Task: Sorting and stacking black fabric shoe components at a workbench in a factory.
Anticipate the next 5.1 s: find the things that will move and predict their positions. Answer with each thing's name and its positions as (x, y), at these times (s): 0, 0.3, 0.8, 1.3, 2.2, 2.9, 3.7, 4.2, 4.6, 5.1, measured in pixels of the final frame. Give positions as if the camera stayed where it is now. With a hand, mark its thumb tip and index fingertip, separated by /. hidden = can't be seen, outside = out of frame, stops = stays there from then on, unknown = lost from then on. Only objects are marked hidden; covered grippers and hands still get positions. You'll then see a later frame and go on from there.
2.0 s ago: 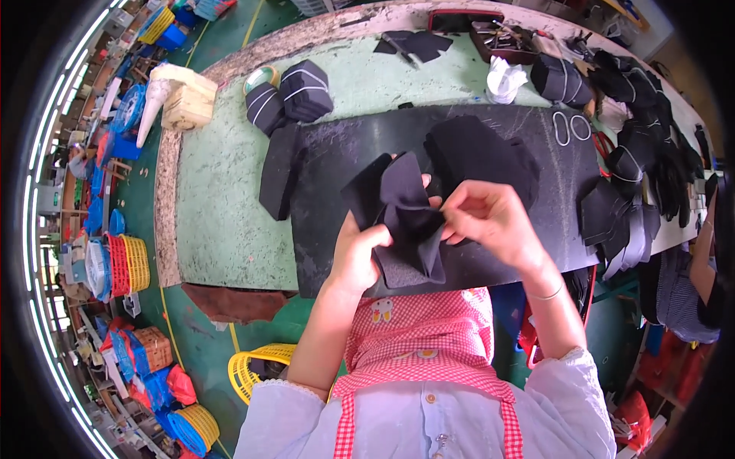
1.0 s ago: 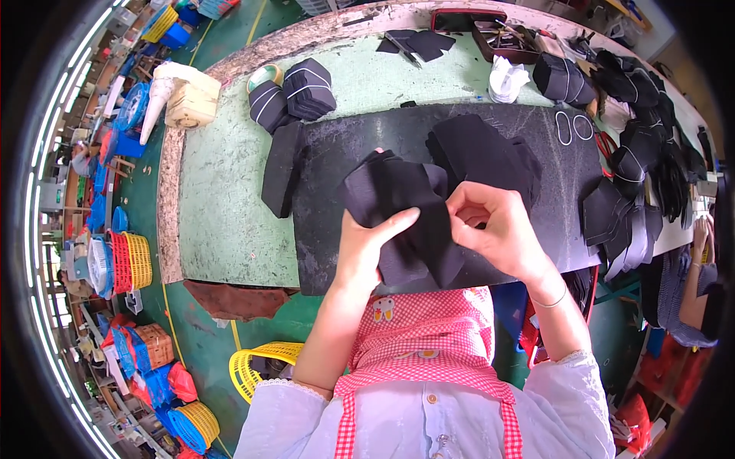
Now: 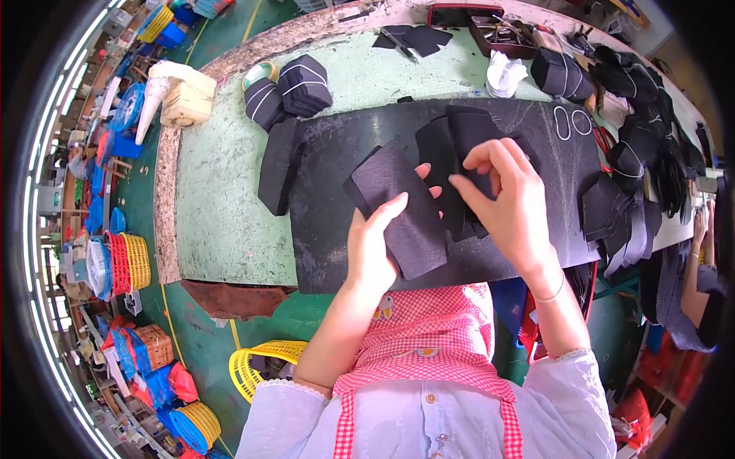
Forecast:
thin stack of black fabric pieces: (400, 210) (392, 197) (405, 172) (347, 175) (406, 206) (416, 152) (408, 179) (415, 195) (407, 190) (406, 197)
left hand: (401, 195)/(402, 167) (394, 179)/(404, 159) (422, 159)/(415, 146) (365, 168)/(365, 163) (359, 170)/(419, 154) (347, 172)/(399, 146) (398, 183)/(439, 164) (411, 221)/(433, 168) (413, 222)/(422, 165) (421, 212)/(424, 176)
right hand: (466, 178)/(482, 157) (480, 172)/(475, 154) (473, 177)/(466, 156) (443, 192)/(452, 175) (417, 232)/(431, 217) (449, 216)/(450, 191) (423, 221)/(426, 212) (431, 225)/(424, 223) (425, 227)/(426, 213) (442, 211)/(439, 211)

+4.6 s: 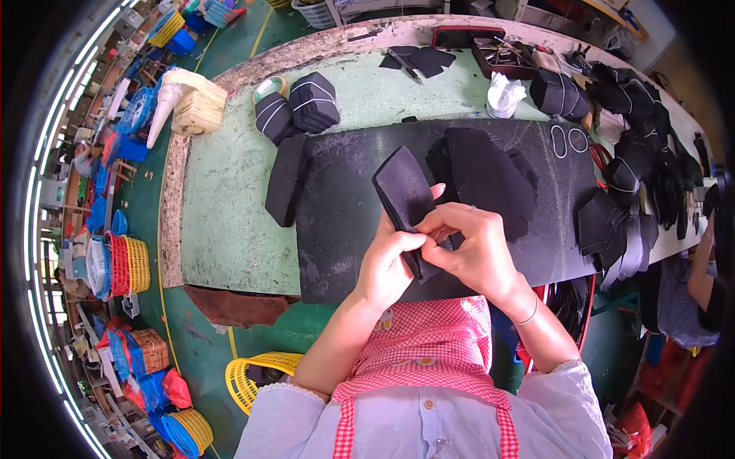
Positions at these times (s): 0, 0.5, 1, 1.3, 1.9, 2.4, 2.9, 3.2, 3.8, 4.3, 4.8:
thin stack of black fabric pieces: (408, 207) (407, 213) (359, 215) (374, 213) (413, 210) (413, 211) (411, 215) (392, 215) (402, 216) (351, 210) (366, 214)
black fabric piece: hidden (421, 207) (478, 192) (474, 206) (476, 173) hidden hidden hidden hidden hidden hidden
black fabric piece: hidden hidden hidden hidden hidden hidden hidden hidden (416, 210) (483, 186) (472, 188)
left hand: (413, 237)/(422, 183) (420, 227)/(424, 193) (368, 222)/(371, 191) (379, 222)/(383, 191) (408, 221)/(432, 190) (417, 232)/(425, 187) (406, 236)/(412, 195) (390, 234)/(393, 185) (395, 238)/(399, 198) (354, 226)/(357, 179) (361, 207)/(380, 180)
right hand: (424, 242)/(426, 228) (441, 226)/(438, 227) (502, 177)/(516, 175) (481, 185)/(492, 183) (433, 233)/(430, 230) (439, 230)/(430, 230) (438, 231)/(437, 230) (446, 221)/(443, 215) (432, 235)/(431, 227) (509, 174)/(518, 169) (488, 182)/(507, 169)

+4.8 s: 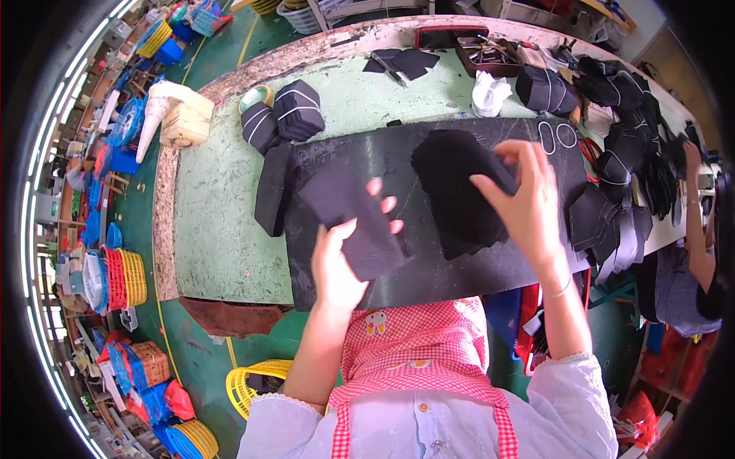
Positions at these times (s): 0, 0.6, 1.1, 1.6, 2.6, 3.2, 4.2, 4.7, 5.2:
thin stack of black fabric pieces: (354, 220) (407, 218) (349, 218) (416, 214) (414, 205) (413, 206) (384, 204) (387, 197) (386, 206)
left hand: (348, 214)/(367, 184) (373, 208)/(412, 179) (332, 219)/(357, 178) (411, 231)/(427, 186) (405, 222)/(422, 177) (408, 245)/(414, 176) (379, 212)/(398, 173) (340, 220)/(359, 202) (345, 223)/(385, 187)
right hand: (478, 182)/(497, 168) (418, 240)/(420, 233) (490, 180)/(507, 174) (427, 244)/(422, 244) (417, 240)/(416, 236) (417, 241)/(418, 239) (396, 235)/(418, 222) (428, 209)/(437, 207) (407, 235)/(426, 217)

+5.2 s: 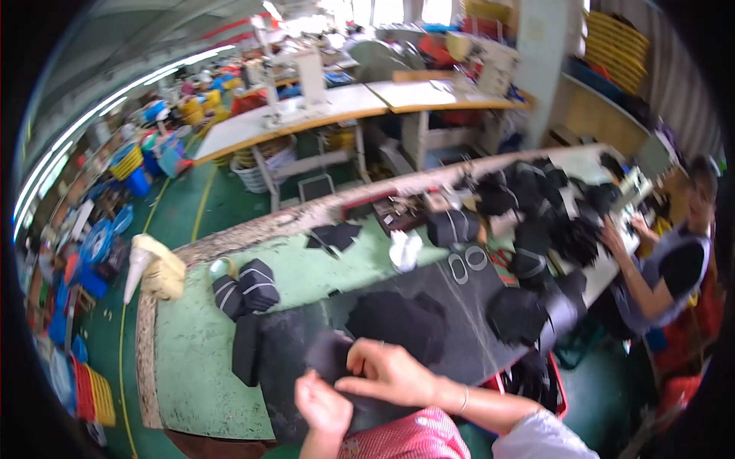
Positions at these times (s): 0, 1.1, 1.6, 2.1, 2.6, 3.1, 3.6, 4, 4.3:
thin stack of black fabric pieces: (331, 358) (356, 364) (359, 361) (388, 336) (330, 369) (291, 379) hidden hidden hidden
thick stack of black fabric pieces: (246, 349) (246, 349) (246, 349) (246, 349) (246, 349) (246, 349) (246, 349) (232, 345) (308, 367)
left hand: (304, 373)/(329, 345) (349, 371)/(349, 359) (342, 367)/(343, 362) (292, 361)/(299, 354) (272, 372)/(272, 341) (256, 355)/(286, 335) (224, 332)/(217, 309) (225, 353)/(213, 345) (291, 359)/(288, 347)
right hand: (349, 374)/(360, 360) (362, 364)/(359, 363) (361, 362)/(364, 362) (398, 325)/(399, 322) (388, 334)/(391, 334) (388, 311)/(399, 305) (385, 323)/(393, 315) (384, 330)/(386, 318) (333, 332)/(347, 328)

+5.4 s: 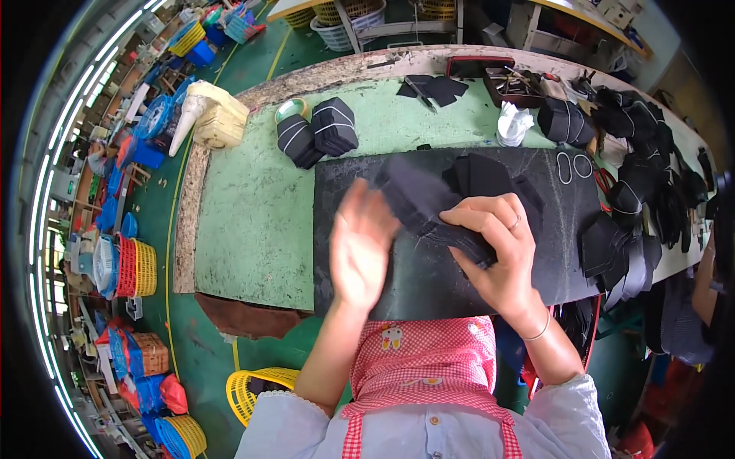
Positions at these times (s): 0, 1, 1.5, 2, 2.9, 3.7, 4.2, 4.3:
thick stack of black fabric pieces: (431, 212) (406, 242) (404, 239) (408, 244) (373, 237) (413, 228) (422, 235) (423, 236)
black fabric piece: hidden hidden hidden (416, 239) (492, 215) (495, 180) hidden hidden
left hand: (338, 217)/(375, 192) (415, 267)/(431, 214) (408, 266)/(416, 200) (409, 267)/(423, 209) (373, 249)/(380, 194) (417, 240)/(429, 199) (428, 223)/(431, 198) (431, 225)/(433, 200)
right hand: (446, 260)/(442, 226) (434, 268)/(426, 265) (437, 256)/(432, 255) (431, 262)/(427, 260) (516, 193)/(525, 189) (458, 240)/(473, 235) (442, 251)/(452, 247) (433, 263)/(446, 249)

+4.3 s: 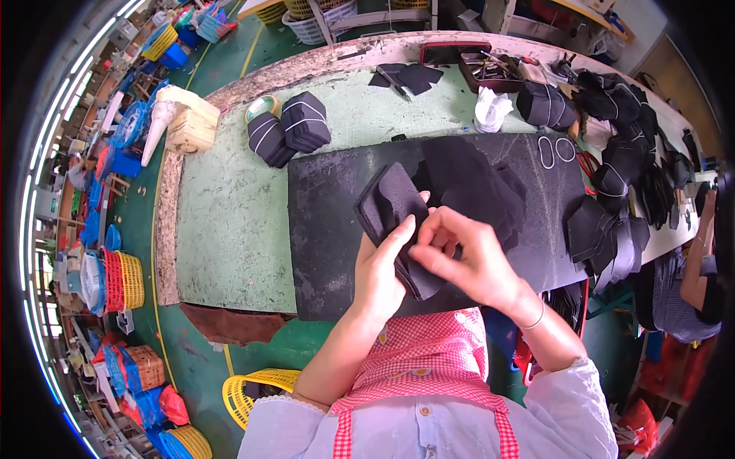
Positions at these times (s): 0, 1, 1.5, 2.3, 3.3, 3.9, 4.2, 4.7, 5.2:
thick stack of black fabric pieces: (401, 229) (413, 234) (400, 233) (401, 227) (339, 233) (400, 234) (351, 244) (401, 229) (400, 205)
black fabric piece: hidden hidden hidden (416, 227) (468, 204) (466, 188) hidden hidden hidden
black fabric piece: hidden hidden hidden hidden hidden (407, 228) (456, 202) (473, 169) hidden
left hand: (408, 220)/(408, 193) (419, 242)/(427, 200) (402, 257)/(421, 198) (394, 241)/(403, 189) (334, 240)/(350, 191) (396, 265)/(414, 190) (339, 261)/(359, 200) (392, 236)/(412, 198) (348, 202)/(410, 178)
right hand: (412, 259)/(425, 243) (429, 253)/(424, 254) (433, 248)/(426, 246) (439, 230)/(447, 223) (501, 195)/(506, 192) (429, 255)/(428, 255) (495, 199)/(493, 199) (444, 233)/(451, 225) (410, 265)/(427, 244)

